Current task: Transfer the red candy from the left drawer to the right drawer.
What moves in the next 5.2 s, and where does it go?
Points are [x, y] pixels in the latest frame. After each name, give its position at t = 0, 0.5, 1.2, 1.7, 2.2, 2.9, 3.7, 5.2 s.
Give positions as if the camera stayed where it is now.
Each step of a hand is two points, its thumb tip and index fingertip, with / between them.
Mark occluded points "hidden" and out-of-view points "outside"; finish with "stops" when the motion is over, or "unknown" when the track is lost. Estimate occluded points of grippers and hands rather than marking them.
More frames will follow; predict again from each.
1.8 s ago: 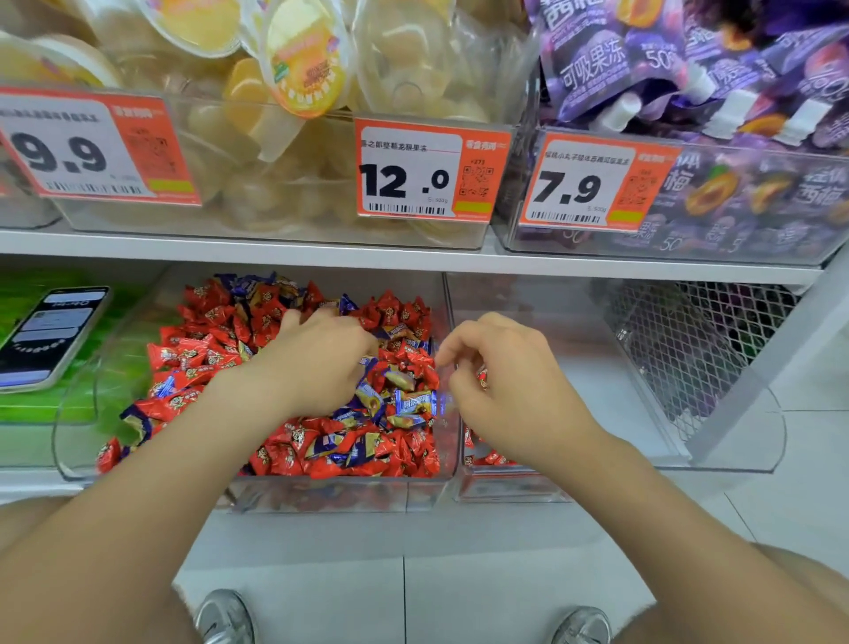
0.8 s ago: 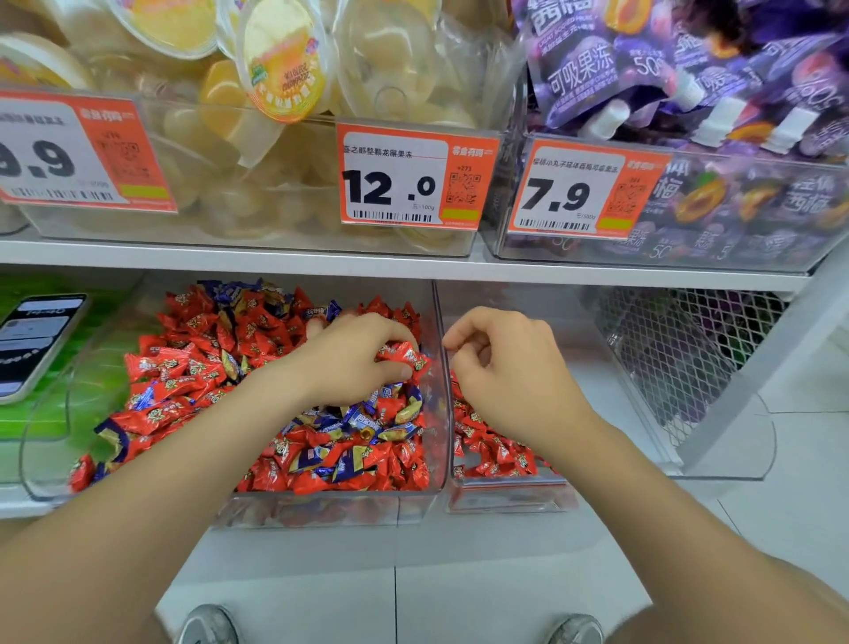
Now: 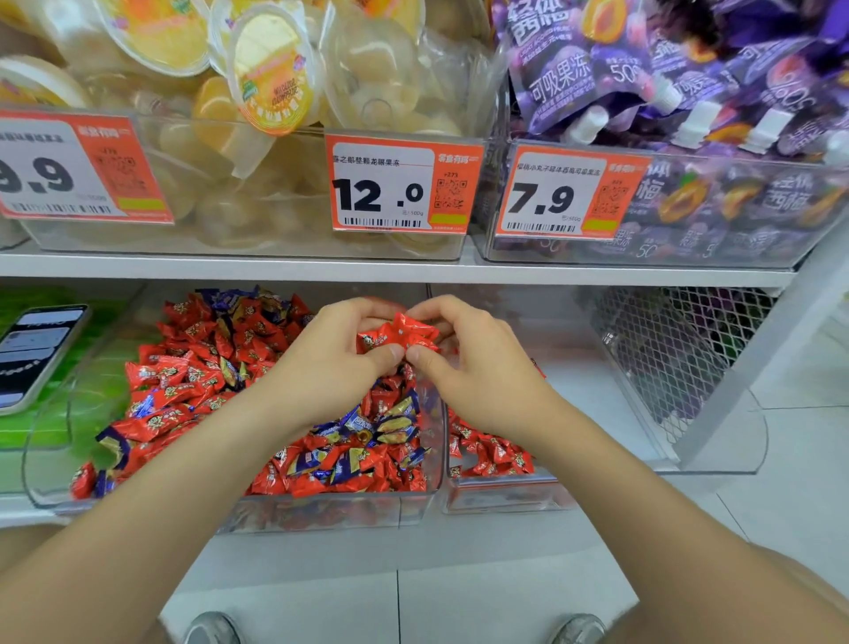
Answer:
bunch of red wrapped candies: [402, 333] [505, 328] hidden hidden hidden hidden hidden hidden
bunch of red wrapped candies: hidden hidden hidden hidden [405, 454] [418, 352] [498, 392] hidden
left hand: [396, 348]/[404, 312] [437, 343]/[457, 312] [424, 441]/[419, 419] [400, 405]/[398, 381] [412, 479]/[407, 444] [406, 345]/[417, 357] [413, 354]/[422, 368] [442, 347]/[446, 347]
right hand: [412, 346]/[407, 318] [500, 333]/[490, 311] [507, 381]/[470, 393] [454, 370]/[429, 381] [455, 378]/[430, 381] [402, 363]/[393, 319] [503, 385]/[484, 357] [456, 355]/[452, 345]

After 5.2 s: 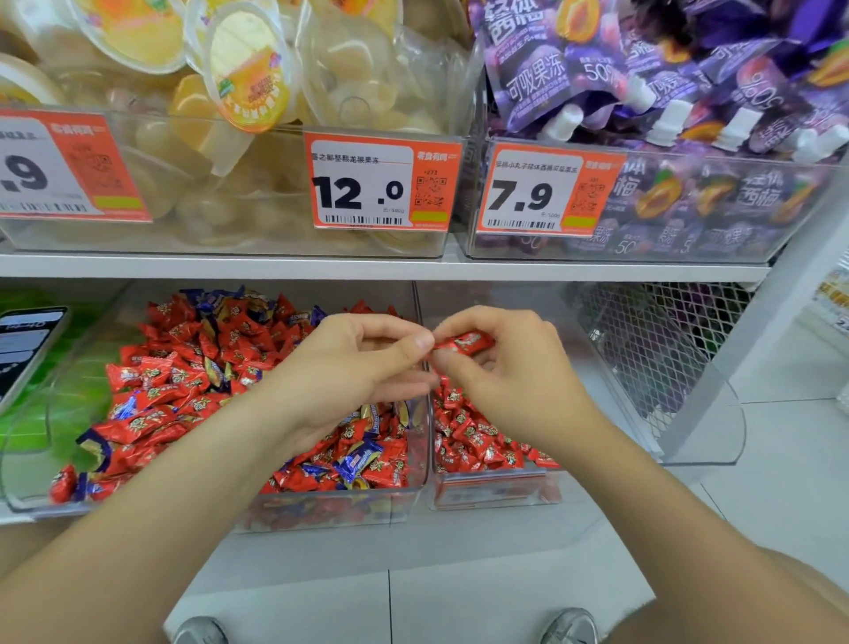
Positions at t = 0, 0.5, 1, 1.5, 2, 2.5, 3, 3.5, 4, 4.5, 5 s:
handful of red wrapped candies: hidden hidden hidden [302, 328] [301, 336] [298, 331] [396, 340] [474, 379] hidden hidden hidden
handful of red wrapped candies: hidden hidden [355, 313] [319, 321] [344, 340] [367, 321] [498, 336] [508, 380] hidden hidden hidden
left hand: [426, 344]/[431, 344] [359, 374]/[355, 368] [300, 329]/[286, 329] [303, 350]/[311, 322] [327, 369]/[329, 325] [318, 341]/[322, 341] [410, 355]/[421, 345] [478, 383]/[506, 326] [362, 440]/[376, 407] [323, 400]/[321, 392] [329, 464]/[316, 436]
right hand: [440, 352]/[436, 342] [404, 411]/[375, 396] [326, 365]/[362, 319] [317, 345]/[322, 346] [319, 365]/[323, 326] [344, 318]/[335, 310] [475, 352]/[463, 353] [533, 372]/[494, 348] [423, 376]/[388, 364] [378, 407]/[376, 396] [339, 415]/[351, 396]

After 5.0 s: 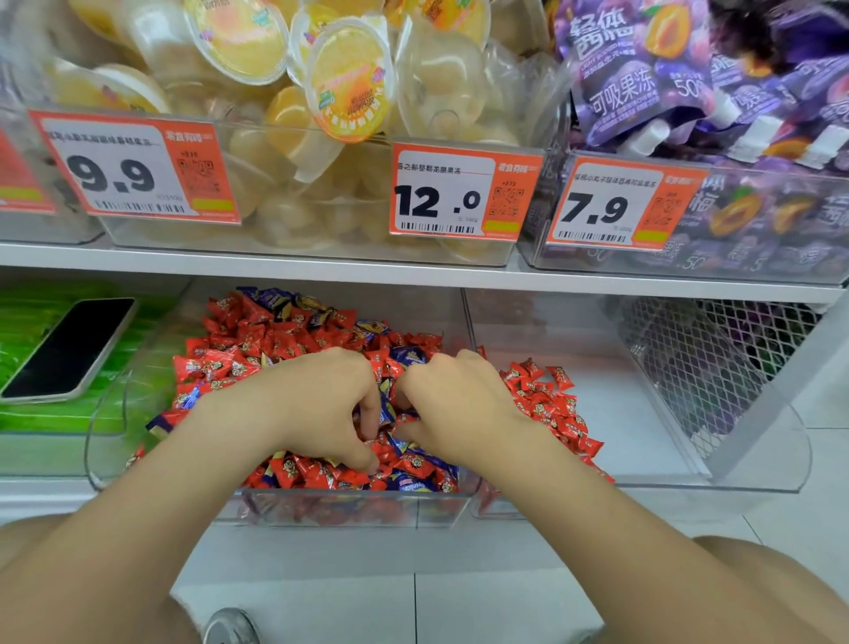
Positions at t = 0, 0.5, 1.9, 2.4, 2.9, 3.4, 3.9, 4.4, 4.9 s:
handful of red wrapped candies: hidden [348, 382] hidden hidden [301, 401] [296, 391] [328, 346] [541, 371] hidden
handful of red wrapped candies: hidden [429, 384] hidden [378, 443] [383, 395] [349, 435] [403, 368] [577, 382] hidden
left hand: [383, 464]/[369, 436] [384, 396]/[345, 393] unknown
right hand: [389, 417]/[401, 398] [422, 383]/[416, 376] [352, 453]/[366, 448] [334, 481]/[363, 460] [383, 400]/[371, 413] [324, 463]/[358, 430] [397, 372]/[409, 384] [560, 399]/[582, 403] [516, 385]/[499, 388]

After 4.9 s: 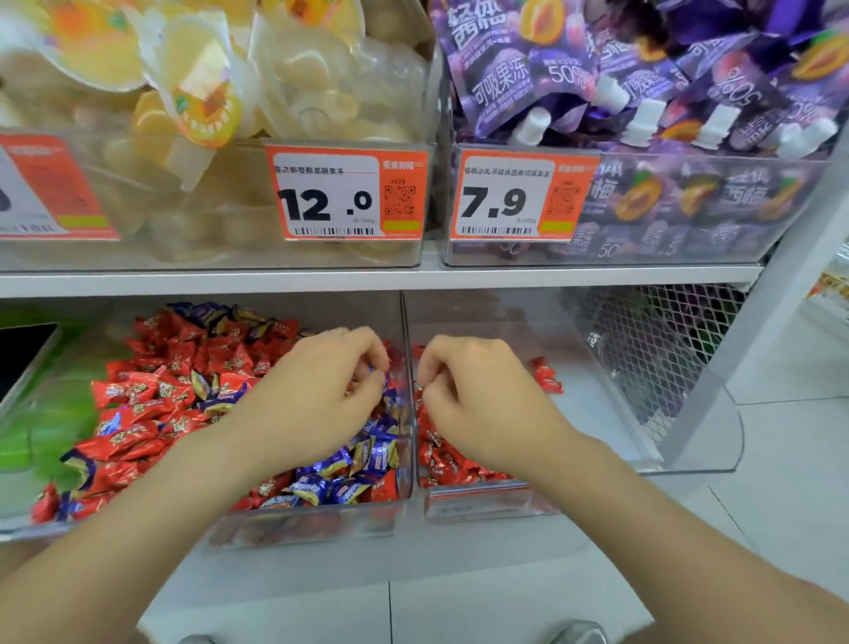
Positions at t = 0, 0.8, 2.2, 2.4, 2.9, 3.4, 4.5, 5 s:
handful of red wrapped candies: hidden hidden [240, 392] [241, 374] [323, 368] [467, 370] hidden hidden
handful of red wrapped candies: hidden hidden [302, 360] [298, 356] [427, 355] [504, 385] hidden hidden
left hand: [380, 374]/[387, 375] [185, 362]/[171, 335] [241, 413]/[255, 382] [256, 382]/[255, 378] [342, 367]/[354, 362] [481, 378]/[493, 352] [255, 430]/[264, 381] [279, 427]/[285, 391]
right hand: [442, 386]/[427, 390] [267, 357]/[289, 366] [319, 362]/[289, 341] [311, 360]/[290, 331] [421, 348]/[401, 334] [542, 373]/[507, 358] [336, 403]/[310, 405] [241, 501]/[294, 487]

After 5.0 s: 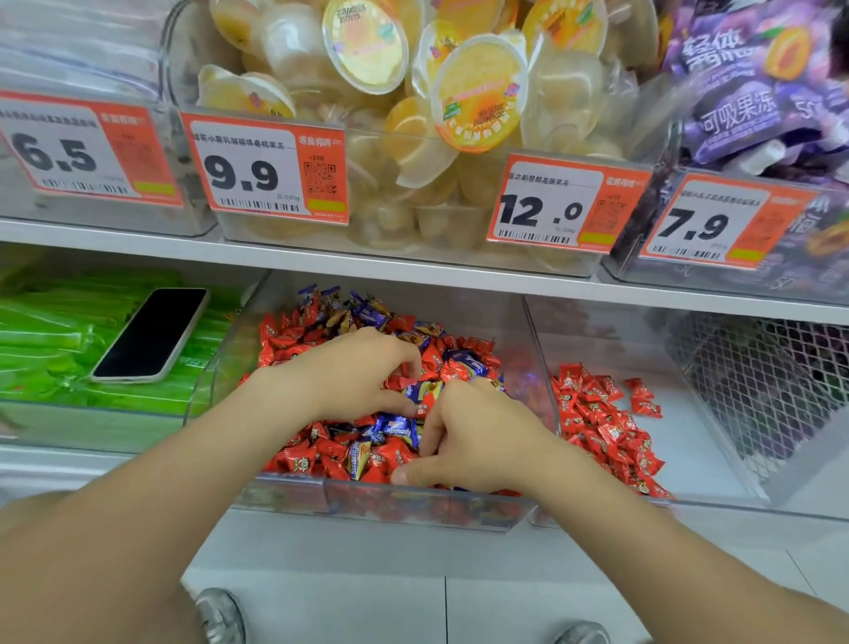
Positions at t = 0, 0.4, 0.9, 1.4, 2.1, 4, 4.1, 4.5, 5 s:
handful of red wrapped candies: [398, 380] [381, 358] [360, 390] [371, 382] [368, 347] hidden hidden hidden hidden
handful of red wrapped candies: hidden [464, 374] [432, 393] [421, 358] [447, 354] hidden hidden hidden hidden
handful of red wrapped candies: hidden hidden hidden hidden hidden hidden [394, 450] [352, 416] [331, 416]
handful of red wrapped candies: hidden hidden hidden hidden hidden [492, 449] [489, 434] [405, 436] [403, 426]
left hand: [417, 411]/[418, 378] [381, 366]/[399, 361] [385, 418]/[389, 368] [378, 394]/[384, 394] [399, 339]/[406, 341] unknown
right hand: [394, 475]/[436, 469] [469, 364]/[463, 383] [410, 405]/[438, 407] [426, 353]/[416, 340] [434, 332]/[441, 338] [510, 461]/[483, 448] [497, 441]/[467, 428] [377, 472]/[386, 424] [390, 435]/[395, 406]

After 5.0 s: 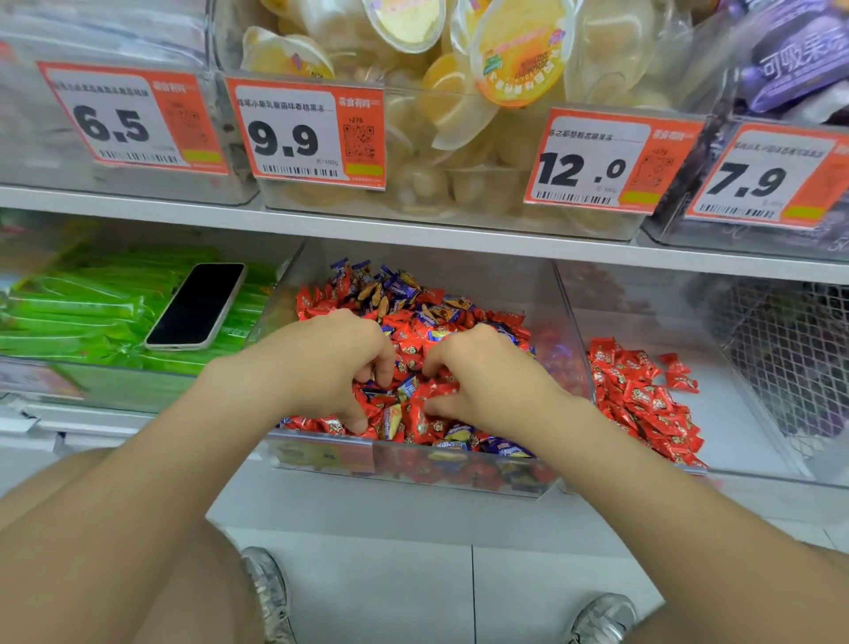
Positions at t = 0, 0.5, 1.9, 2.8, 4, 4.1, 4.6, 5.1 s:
handful of red wrapped candies: [367, 381] [383, 368] [559, 357] hidden hidden hidden hidden hidden
handful of red wrapped candies: [435, 393] [430, 391] [634, 354] hidden hidden hidden hidden hidden
handful of red wrapped candies: hidden hidden hidden [384, 354] [374, 367] [376, 369] [376, 322] [399, 342]
handful of red wrapped candies: hidden hidden hidden hidden [423, 354] [428, 344] [453, 310] [428, 331]
left hand: [368, 435]/[385, 384] [387, 379]/[399, 350] [559, 363]/[593, 352] [380, 369]/[403, 359] [393, 391]/[391, 352] [388, 390]/[392, 355] [380, 333]/[376, 314] [418, 356]/[405, 346]
right hand: [423, 402]/[427, 374] [408, 422]/[411, 372] [650, 362]/[611, 340] [462, 356]/[448, 348] [418, 364]/[424, 355] [412, 352]/[423, 356] [437, 312]/[434, 306] [411, 343]/[430, 341]

